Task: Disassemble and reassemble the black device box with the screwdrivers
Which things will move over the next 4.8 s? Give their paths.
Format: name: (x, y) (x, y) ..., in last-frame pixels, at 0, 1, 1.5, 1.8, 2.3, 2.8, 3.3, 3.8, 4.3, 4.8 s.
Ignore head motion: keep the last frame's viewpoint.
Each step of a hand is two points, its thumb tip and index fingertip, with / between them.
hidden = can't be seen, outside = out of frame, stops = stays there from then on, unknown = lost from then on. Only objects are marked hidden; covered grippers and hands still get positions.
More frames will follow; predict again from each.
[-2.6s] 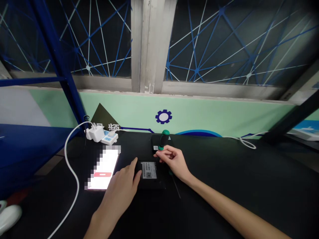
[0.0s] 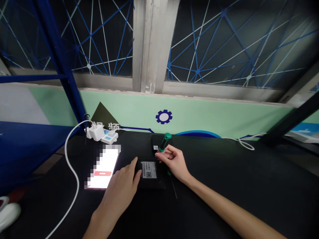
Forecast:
long green and black screwdriver: (162, 148) (162, 148) (163, 146) (167, 144) (169, 151) (167, 155) stops
right hand: (156, 155)/(161, 155) (157, 154)/(162, 156) (159, 151)/(160, 154) (162, 148)/(162, 150) (161, 149)/(160, 151) (158, 154)/(157, 156) (159, 151)/(160, 156) stops

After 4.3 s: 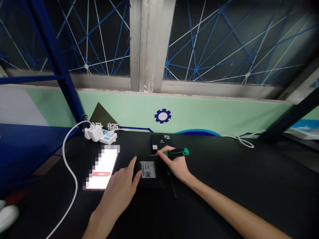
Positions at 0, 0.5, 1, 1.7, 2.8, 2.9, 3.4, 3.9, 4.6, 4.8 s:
black device box with barcode label: (150, 173) (150, 173) (151, 178) (150, 180) (148, 175) stops
long green and black screwdriver: (167, 153) (167, 154) (170, 152) (169, 151) (174, 150) (173, 151) (162, 149) (164, 149) (162, 150) (162, 151)
left hand: (139, 170)/(135, 157) (139, 170)/(136, 157) (143, 177)/(137, 162) (136, 173)/(129, 182) (137, 169)/(134, 160) (137, 169)/(135, 159) (137, 169)/(135, 157) stops
right hand: (158, 150)/(160, 156) (158, 151)/(159, 157) (161, 147)/(161, 154) (160, 147)/(160, 154) (165, 145)/(166, 158) (162, 147)/(165, 159) (157, 151)/(160, 151) (160, 153)/(158, 152) stops

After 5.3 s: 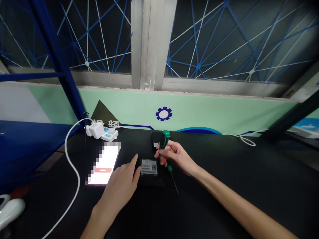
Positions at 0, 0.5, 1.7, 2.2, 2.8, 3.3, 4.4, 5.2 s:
right hand: (159, 150)/(158, 149) (159, 150)/(157, 145) (160, 151)/(159, 145) (161, 149)/(158, 145) (161, 149)/(158, 145) (160, 148)/(156, 148) (156, 156)/(160, 158) (158, 156)/(163, 156)

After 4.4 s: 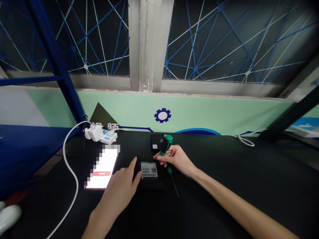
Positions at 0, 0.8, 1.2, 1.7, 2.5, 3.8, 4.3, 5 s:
right hand: (155, 159)/(159, 160) (157, 158)/(162, 158) (158, 158)/(158, 158) (159, 155)/(157, 153) (161, 154)/(160, 154) (158, 157)/(161, 158) stops

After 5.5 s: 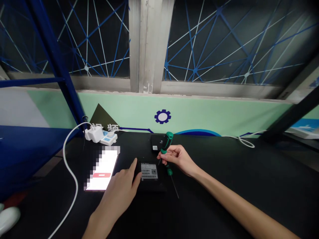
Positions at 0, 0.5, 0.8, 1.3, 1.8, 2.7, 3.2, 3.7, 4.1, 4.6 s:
black device box with barcode label: (150, 176) (150, 176) (150, 176) (150, 176) (150, 176) (151, 186) (152, 180) stops
long green and black screwdriver: (164, 150) (166, 144) (167, 147) (163, 160) (169, 153) (179, 160) (180, 170) (178, 170) (179, 171) (172, 173)
left hand: (139, 172)/(136, 158) (139, 172)/(136, 157) (139, 172)/(136, 158) (139, 172)/(136, 158) (142, 174)/(136, 159) (145, 188)/(141, 167) (146, 178)/(144, 163) (149, 185)/(145, 161) stops
right hand: (161, 156)/(159, 157) (164, 148)/(163, 149) (162, 148)/(163, 150) (156, 158)/(154, 161) (167, 146)/(169, 155) (172, 145)/(175, 149) (171, 154)/(177, 158) (170, 150)/(175, 154) (163, 155)/(167, 154) (162, 157)/(165, 156)

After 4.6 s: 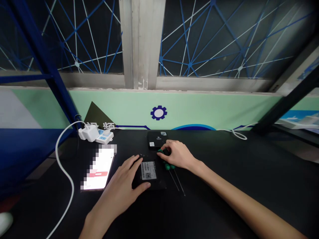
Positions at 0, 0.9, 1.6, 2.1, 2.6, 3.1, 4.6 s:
short green and black screwdriver: (168, 166) (169, 154) (167, 141) (166, 141) (161, 140) (161, 141) (163, 139)
left hand: (147, 181)/(143, 158) (147, 181)/(142, 158) (148, 181)/(142, 158) (147, 183)/(142, 158) (149, 187)/(142, 157) (150, 191)/(143, 159) (150, 190)/(143, 159)
right hand: (159, 153)/(162, 152) (166, 135)/(165, 137) (174, 127)/(176, 129) (173, 127)/(176, 129) (166, 132)/(163, 126) (168, 132)/(165, 126) (170, 130)/(167, 123)

